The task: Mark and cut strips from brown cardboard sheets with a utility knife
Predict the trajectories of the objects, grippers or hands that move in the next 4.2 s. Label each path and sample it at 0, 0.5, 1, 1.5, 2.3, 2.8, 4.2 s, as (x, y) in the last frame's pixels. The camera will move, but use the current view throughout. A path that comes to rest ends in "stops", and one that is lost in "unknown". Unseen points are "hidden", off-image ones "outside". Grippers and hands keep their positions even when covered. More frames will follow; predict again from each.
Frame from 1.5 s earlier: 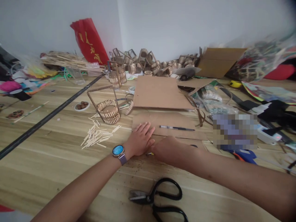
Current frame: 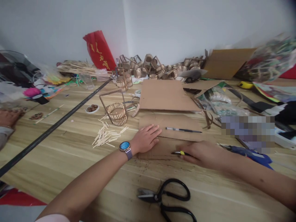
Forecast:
yellow utility knife: (182, 153) (167, 153) (153, 154) (152, 155) (177, 155) (150, 153) (176, 150)

